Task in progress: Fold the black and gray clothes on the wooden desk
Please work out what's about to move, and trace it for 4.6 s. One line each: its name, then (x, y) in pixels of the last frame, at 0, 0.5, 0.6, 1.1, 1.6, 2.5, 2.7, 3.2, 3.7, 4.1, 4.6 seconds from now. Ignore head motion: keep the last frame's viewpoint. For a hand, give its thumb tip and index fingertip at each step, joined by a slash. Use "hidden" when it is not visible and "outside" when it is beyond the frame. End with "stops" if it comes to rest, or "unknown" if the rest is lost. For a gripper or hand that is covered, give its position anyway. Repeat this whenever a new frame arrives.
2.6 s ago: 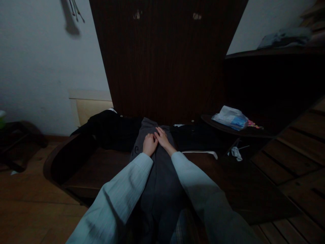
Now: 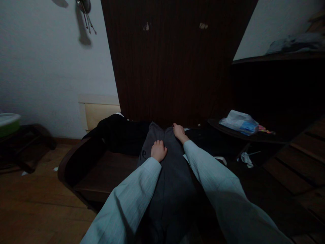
gray sweatshirt: (170, 178) (167, 182) (166, 182) (167, 180) (168, 181) (168, 181) (167, 181) (168, 184) (164, 179) (164, 182) (164, 182)
left hand: (165, 147)/(163, 146) (166, 148)/(163, 146) (165, 148)/(163, 146) (165, 148)/(163, 146) (168, 149)/(164, 143) (168, 150)/(167, 144) (168, 150)/(167, 144) (173, 178)/(172, 166) (174, 212)/(174, 189) (150, 213)/(159, 203) (131, 210)/(129, 205)
right hand: (174, 128)/(173, 127) (151, 125)/(150, 125) (152, 123)/(150, 122) (156, 124)/(159, 118) (164, 143)/(163, 139) (168, 144)/(163, 140) (167, 145)/(162, 141) (167, 145)/(162, 141) (167, 145)/(162, 141) (168, 153)/(167, 148) (207, 225)/(202, 218)

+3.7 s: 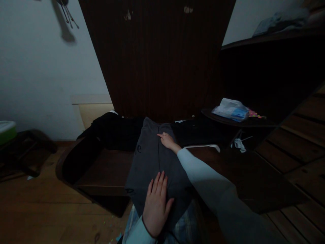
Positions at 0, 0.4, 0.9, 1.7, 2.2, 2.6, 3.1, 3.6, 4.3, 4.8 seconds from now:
gray sweatshirt: (159, 169) (159, 173) (159, 173) (158, 173) (158, 171) (159, 172) (159, 165) (159, 162) stops
left hand: (170, 198)/(169, 177) (147, 200)/(154, 191) (130, 200)/(129, 196) (146, 171)/(148, 169) (144, 140)/(139, 143) (143, 139)/(141, 139) (145, 124)/(145, 121) (151, 131)/(150, 119) (154, 188)/(156, 188) (156, 181)/(158, 183)
right hand: (162, 138)/(157, 135) (162, 146)/(162, 141) (199, 206)/(195, 201) (166, 170)/(162, 160) (168, 139)/(168, 143) (167, 140)/(169, 139) (172, 122)/(168, 118) (159, 132)/(162, 123) (173, 190)/(166, 181) (171, 185)/(166, 179)

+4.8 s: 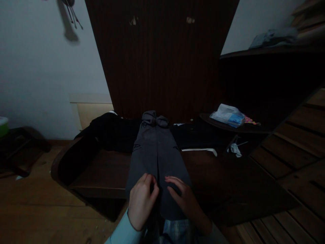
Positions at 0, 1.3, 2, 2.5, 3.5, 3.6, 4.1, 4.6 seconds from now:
left hand: (154, 183)/(156, 186) (163, 205)/(162, 197) (159, 201)/(161, 204) (153, 204)/(155, 213) (154, 197)/(152, 198) (153, 198)/(152, 199) (151, 197)/(152, 201) (131, 178)/(133, 173)
right hand: (169, 188)/(164, 182) (170, 186)/(166, 187) (171, 186)/(167, 184) (171, 187)/(167, 185) (170, 187)/(166, 186) (171, 187)/(167, 186) (153, 185)/(158, 183) (153, 191)/(158, 186)

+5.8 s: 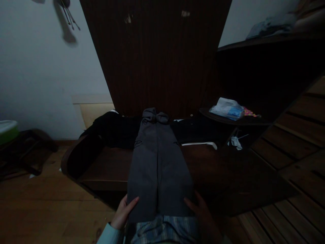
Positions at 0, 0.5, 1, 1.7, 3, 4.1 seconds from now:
gray sweatshirt: (158, 165) (159, 172) (160, 144) (158, 142) (156, 142) (160, 151)
left hand: (137, 197)/(139, 194) (130, 208)/(132, 202) (140, 133)/(144, 135) (132, 150)/(131, 153) (128, 161)/(123, 160) (140, 143)/(140, 136)
right hand: (186, 198)/(188, 190) (199, 211)/(197, 207) (181, 133)/(178, 140) (181, 146)/(183, 150) (187, 156)/(188, 152) (182, 146)/(179, 147)

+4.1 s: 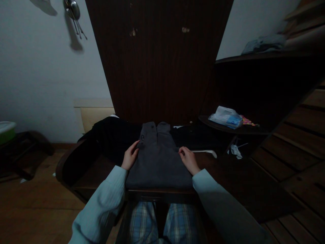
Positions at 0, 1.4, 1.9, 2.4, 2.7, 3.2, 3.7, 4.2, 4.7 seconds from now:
left hand: (139, 149)/(139, 142) (133, 147)/(133, 144) (137, 150)/(135, 150) (136, 151)/(136, 151) (135, 150)/(136, 150) (128, 151)/(128, 152) (130, 151)/(130, 152) (130, 147)/(129, 150) (132, 147)/(134, 148)

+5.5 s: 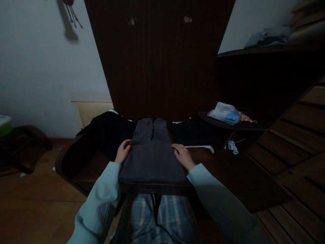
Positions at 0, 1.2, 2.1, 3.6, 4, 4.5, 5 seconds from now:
gray sweatshirt: (152, 154) (152, 153) (157, 167) (158, 164) (158, 165) (157, 164) (160, 171)
left hand: (130, 145)/(132, 141) (122, 176)/(127, 172) (136, 152)/(138, 149) (137, 132)/(138, 131) (144, 127)/(144, 132) (149, 124)/(149, 122) (141, 166)/(147, 166)
right hand: (176, 150)/(170, 147) (183, 176)/(176, 175) (181, 160)/(179, 160) (167, 157)/(162, 154) (167, 157)/(162, 154) (166, 157)/(162, 154) (182, 140)/(178, 141)

